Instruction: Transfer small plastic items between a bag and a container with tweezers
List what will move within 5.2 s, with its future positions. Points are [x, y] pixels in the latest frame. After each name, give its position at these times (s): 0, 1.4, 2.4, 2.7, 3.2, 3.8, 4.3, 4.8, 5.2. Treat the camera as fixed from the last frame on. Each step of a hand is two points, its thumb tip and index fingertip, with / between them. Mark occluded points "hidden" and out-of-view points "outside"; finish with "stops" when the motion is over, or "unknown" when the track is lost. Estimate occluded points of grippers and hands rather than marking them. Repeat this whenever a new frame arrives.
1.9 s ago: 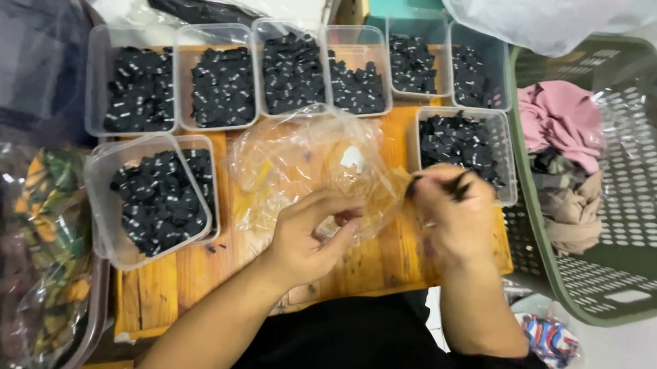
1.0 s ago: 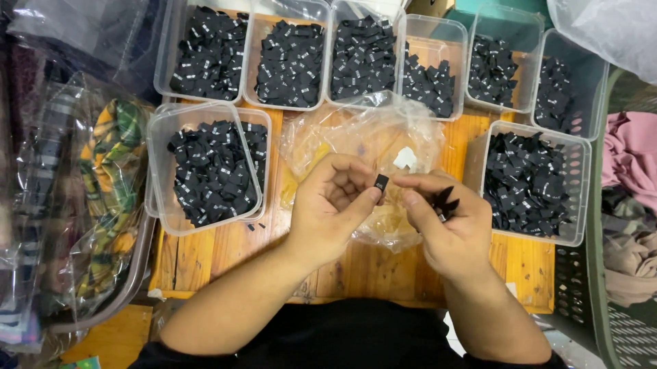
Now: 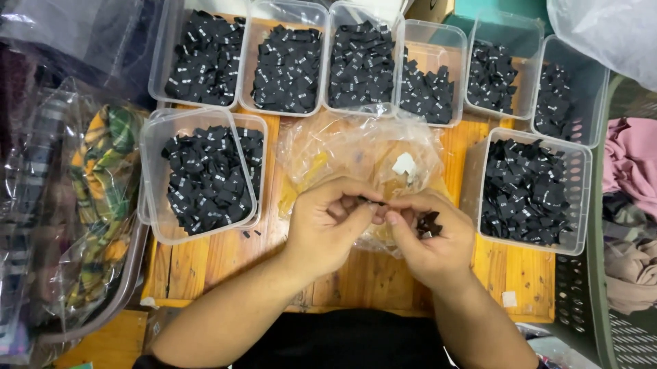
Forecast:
black thread snips: [428, 223] [410, 236] [391, 221] [390, 219] [391, 218] [387, 209] [400, 206] [414, 202] [410, 206]
small black label: [374, 202] [365, 202] [361, 194] [360, 195] [361, 196] [364, 190] [362, 192] [368, 192] [382, 195]
left hand: [377, 204]/[381, 191] [377, 209]/[380, 201] [364, 192]/[371, 196] [363, 192]/[369, 194] [366, 193]/[371, 193] [368, 191]/[376, 190] [372, 189]/[380, 184] [343, 178]/[379, 168] [377, 201]/[388, 180]
right hand: [388, 209]/[391, 203] [405, 247]/[384, 217] [386, 217]/[389, 202] [388, 217]/[390, 203] [386, 214]/[388, 200] [383, 208]/[384, 197] [402, 204]/[398, 193] [398, 208]/[406, 184] [397, 205]/[404, 180]

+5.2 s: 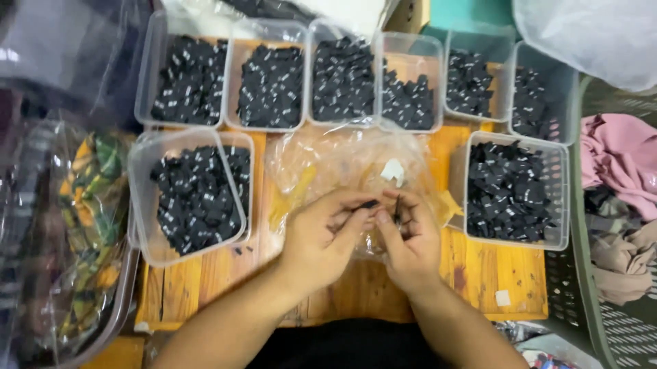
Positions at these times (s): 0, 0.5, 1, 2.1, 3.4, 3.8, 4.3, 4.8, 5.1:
black thread snips: [398, 213] [378, 223] [363, 225] [316, 212] [398, 209] [392, 222] [383, 222] stops
small black label: hidden hidden hidden hidden [364, 217] [363, 213] [356, 207] stops
left hand: [364, 211]/[373, 190] [431, 110]/[438, 110] [420, 91]/[425, 92] [513, 179]/[502, 199] [353, 222]/[367, 205] [362, 217]/[361, 204] [357, 208]/[358, 198] [358, 209]/[363, 206] [355, 210]/[358, 203]
right hand: [385, 213]/[391, 189] [362, 219]/[378, 189] [353, 236]/[363, 202] [357, 215]/[362, 206] [387, 213]/[376, 199] [408, 213]/[375, 196] [381, 225]/[378, 204] stops

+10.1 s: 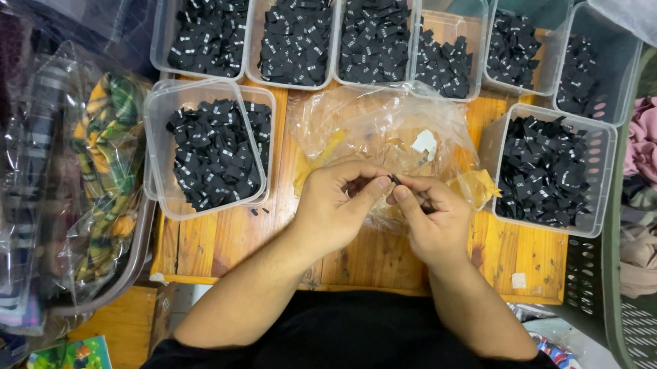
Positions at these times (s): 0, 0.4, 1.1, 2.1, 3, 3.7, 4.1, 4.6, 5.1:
black thread snips: [415, 196] [412, 196] [410, 199] [416, 200] [424, 184] [427, 187] [429, 192] [423, 196] [428, 193]
small black label: [391, 177] [384, 172] [390, 181] [384, 174] [386, 176] [395, 175] [400, 185] [392, 191] [395, 189]
left hand: [390, 177]/[395, 176] [382, 167]/[386, 166] [385, 175]/[390, 172] [379, 171]/[384, 169] [379, 182]/[387, 153] [382, 177]/[393, 160] [388, 188]/[400, 174] stops

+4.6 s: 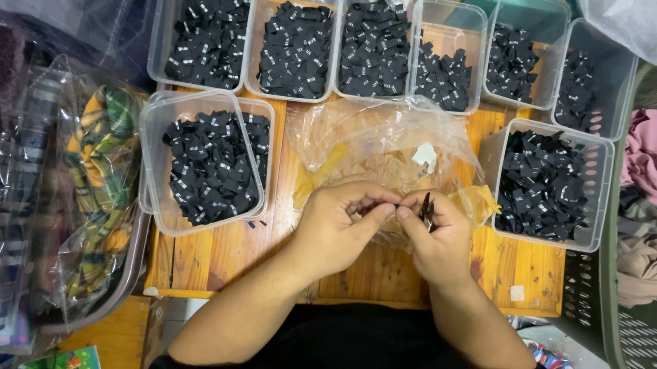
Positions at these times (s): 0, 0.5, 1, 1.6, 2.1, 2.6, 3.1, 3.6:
black thread snips: [427, 211] [433, 208] [410, 207] [409, 210] [407, 210] [408, 212] stops
small black label: [396, 206] [399, 204] [383, 189] [385, 192] [387, 193] [388, 196] stops
left hand: [392, 204]/[400, 196] [397, 203]/[402, 194] [376, 189]/[381, 186] [381, 191]/[384, 190] [383, 194]/[387, 191] stops

